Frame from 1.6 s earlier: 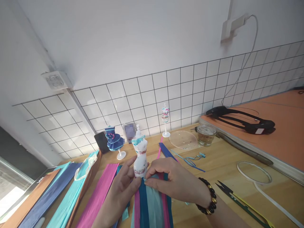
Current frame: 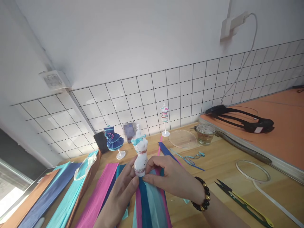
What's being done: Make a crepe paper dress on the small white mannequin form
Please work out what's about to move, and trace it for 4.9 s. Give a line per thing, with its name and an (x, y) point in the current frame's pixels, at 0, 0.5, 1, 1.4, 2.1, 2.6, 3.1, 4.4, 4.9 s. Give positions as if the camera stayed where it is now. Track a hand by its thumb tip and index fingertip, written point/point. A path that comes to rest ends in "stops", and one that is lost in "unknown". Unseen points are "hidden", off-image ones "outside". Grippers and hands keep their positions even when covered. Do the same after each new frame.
left hand: (139, 174)/(142, 153) (141, 169)/(141, 150) (137, 171)/(144, 155) (141, 177)/(145, 157) (141, 179)/(145, 156) (142, 178)/(146, 154) (142, 170)/(146, 154) (141, 179)/(142, 156) (140, 174)/(133, 151)
right hand: (144, 178)/(146, 178) (146, 173)/(143, 173) (145, 175)/(144, 177) (146, 176)/(145, 175) (146, 181)/(143, 181) (145, 178)/(147, 180) (145, 176)/(146, 176) (146, 162)/(150, 172) (147, 160)/(153, 170)

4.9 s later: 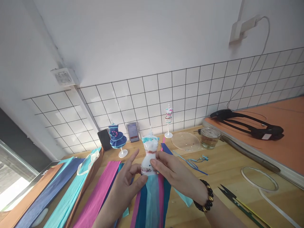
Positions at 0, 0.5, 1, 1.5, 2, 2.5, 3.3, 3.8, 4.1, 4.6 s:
small white mannequin form: (151, 154) (149, 154) (144, 152) (140, 150) stops
teal and pink striped crepe paper skirt: (151, 203) (153, 201) (155, 196) (157, 197) (155, 197) (156, 197) (155, 196) (156, 198) stops
left hand: (145, 172)/(138, 149) (148, 174)/(140, 151) (146, 170)/(144, 155) (144, 168)/(141, 153) (144, 168)/(141, 154) (143, 168)/(141, 154) (143, 167)/(141, 153) (144, 168)/(143, 154) stops
right hand: (152, 159)/(157, 170) (151, 160)/(152, 163) (150, 166)/(152, 159) (150, 173)/(150, 176) (149, 173)/(145, 178) (151, 168)/(147, 174) (149, 173)/(147, 174) (150, 174)/(147, 177) stops

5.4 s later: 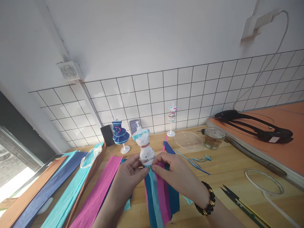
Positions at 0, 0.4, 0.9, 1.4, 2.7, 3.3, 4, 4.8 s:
left hand: (150, 168)/(150, 151) (151, 165)/(150, 150) (149, 161)/(146, 146) (150, 163)/(145, 147) (152, 164)/(143, 146) (148, 161)/(143, 149) stops
right hand: (155, 166)/(154, 170) (154, 165)/(155, 169) (154, 166)/(153, 166) (155, 164)/(153, 164) (154, 166)/(156, 166) (154, 166)/(155, 164) (154, 164)/(154, 167) (154, 166)/(151, 170)

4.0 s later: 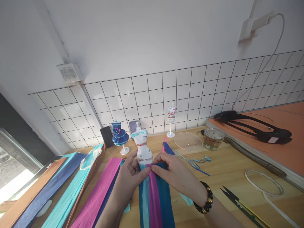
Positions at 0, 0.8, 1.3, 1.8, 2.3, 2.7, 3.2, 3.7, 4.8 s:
small white mannequin form: (142, 146) (140, 147) (141, 147) (141, 148) (141, 147) (140, 147) (132, 145) (124, 144) (135, 144)
teal and pink striped crepe paper skirt: (155, 197) (155, 197) (157, 197) (156, 197) (155, 198) (150, 196) (147, 199) (144, 199) (147, 195)
left hand: (150, 165)/(141, 147) (148, 164)/(140, 149) (149, 164)/(143, 150) (150, 164)/(143, 150) (151, 166)/(143, 151) (150, 165)/(145, 152) (142, 159)/(139, 151) (135, 156)/(131, 149) (142, 161)/(140, 147)
right hand: (153, 166)/(153, 169) (153, 167)/(150, 171) (154, 166)/(153, 169) (154, 165)/(153, 169) (152, 167)/(154, 167) (150, 162)/(152, 169) (148, 163)/(156, 176) (141, 188)/(141, 188) (148, 164)/(148, 165)

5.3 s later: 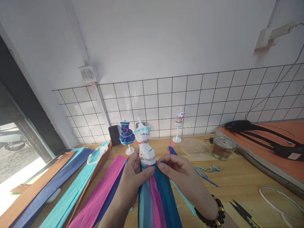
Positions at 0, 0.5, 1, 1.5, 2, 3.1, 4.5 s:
small white mannequin form: (144, 144) (145, 145) (146, 145) (142, 151) (142, 150) (142, 149) (139, 145)
teal and pink striped crepe paper skirt: (156, 198) (155, 199) (158, 199) (163, 198) (160, 197) (159, 191) (161, 189)
right hand: (158, 162)/(156, 166) (158, 166)/(156, 166) (157, 165)/(158, 168) (155, 167)/(156, 168) (153, 167)/(155, 169) (155, 166)/(155, 170) (156, 165)/(155, 162)

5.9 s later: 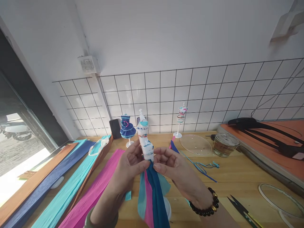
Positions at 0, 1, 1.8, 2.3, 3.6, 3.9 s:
small white mannequin form: (145, 139) (147, 142) (139, 131) (142, 133) (129, 133) (150, 139)
teal and pink striped crepe paper skirt: (152, 193) (159, 193) (143, 178) (144, 179) (143, 174) (145, 162)
left hand: (151, 162)/(148, 140) (144, 161)/(151, 149) (143, 149)/(136, 134) (146, 150)/(134, 135) (138, 145)/(122, 135) (153, 156)/(134, 137)
right hand: (154, 165)/(154, 155) (157, 153)/(153, 148) (147, 166)/(149, 154) (143, 169)/(147, 150) (149, 164)/(155, 144) (161, 152)/(166, 136)

